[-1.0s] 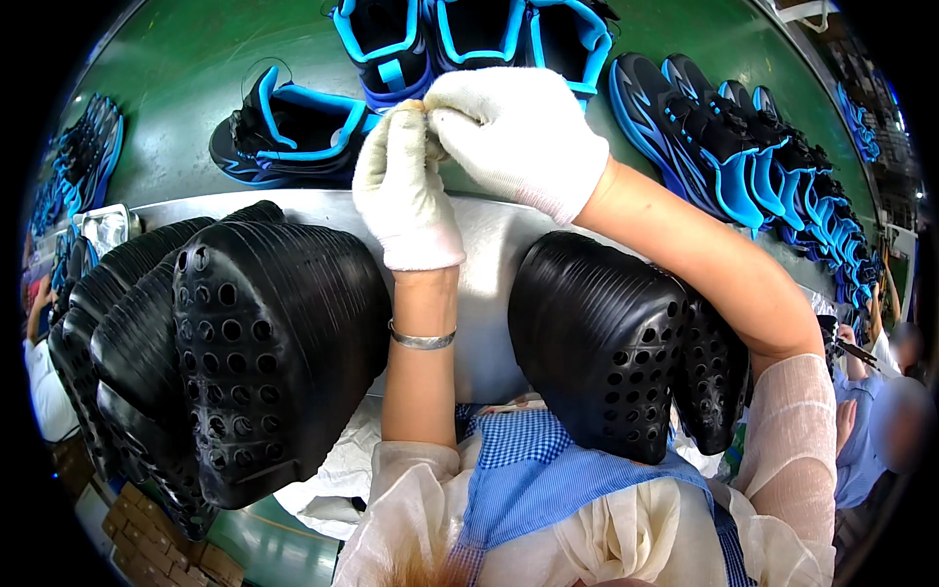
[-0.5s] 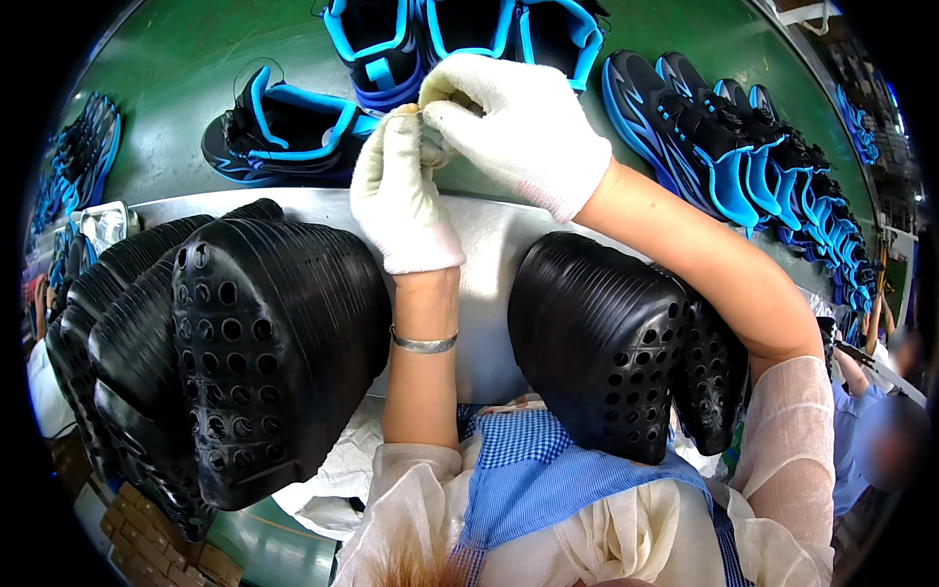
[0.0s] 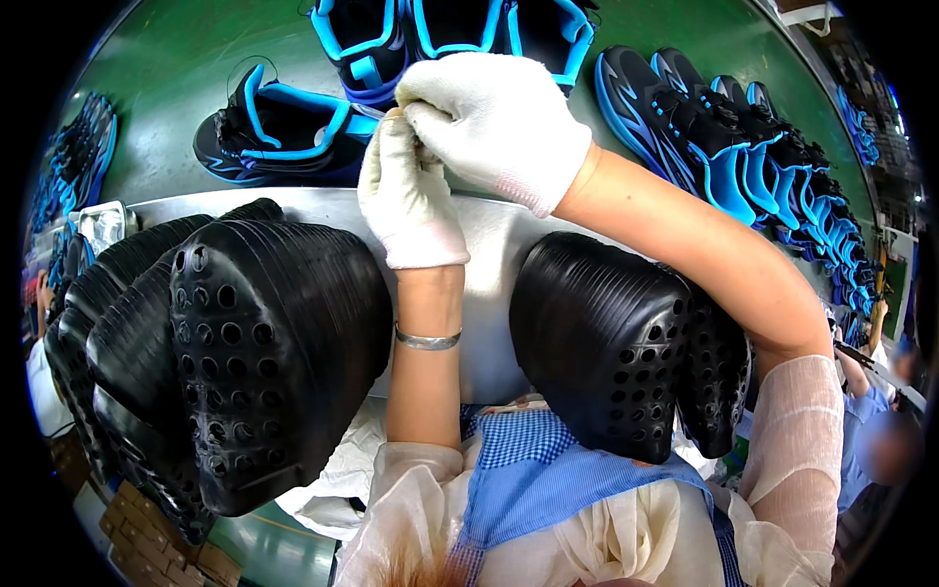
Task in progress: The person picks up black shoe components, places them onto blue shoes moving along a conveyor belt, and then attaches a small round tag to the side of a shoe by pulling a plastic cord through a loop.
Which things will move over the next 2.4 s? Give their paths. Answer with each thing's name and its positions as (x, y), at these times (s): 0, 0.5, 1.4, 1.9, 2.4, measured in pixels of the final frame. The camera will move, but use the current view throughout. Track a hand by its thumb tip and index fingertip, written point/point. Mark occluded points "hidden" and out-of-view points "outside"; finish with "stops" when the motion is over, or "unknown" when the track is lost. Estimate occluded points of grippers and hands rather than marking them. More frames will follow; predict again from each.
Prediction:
small round tag with plastic cord: hidden hidden (507, 120) (532, 132) hidden
black and blue sneaker: (456, 25) (456, 25) (485, 21) (508, 17) (471, 54)
black and blue sneaker: (549, 37) (549, 37) (579, 19) (600, 38) (551, 78)
black and blue sneaker: (276, 136) (276, 136) (306, 20) outside (297, 12)
black and blue sneaker: (362, 44) (362, 44) (362, 44) (362, 44) outside
left hand: (393, 118)/(398, 101) (396, 117)/(403, 101) (382, 33)/(375, 12) outside (392, 12)/(373, 13)
right hand: (411, 108)/(423, 106) (427, 103)/(423, 101) (515, 90)/(523, 62) (552, 125)/(551, 89) (726, 194)/(742, 186)

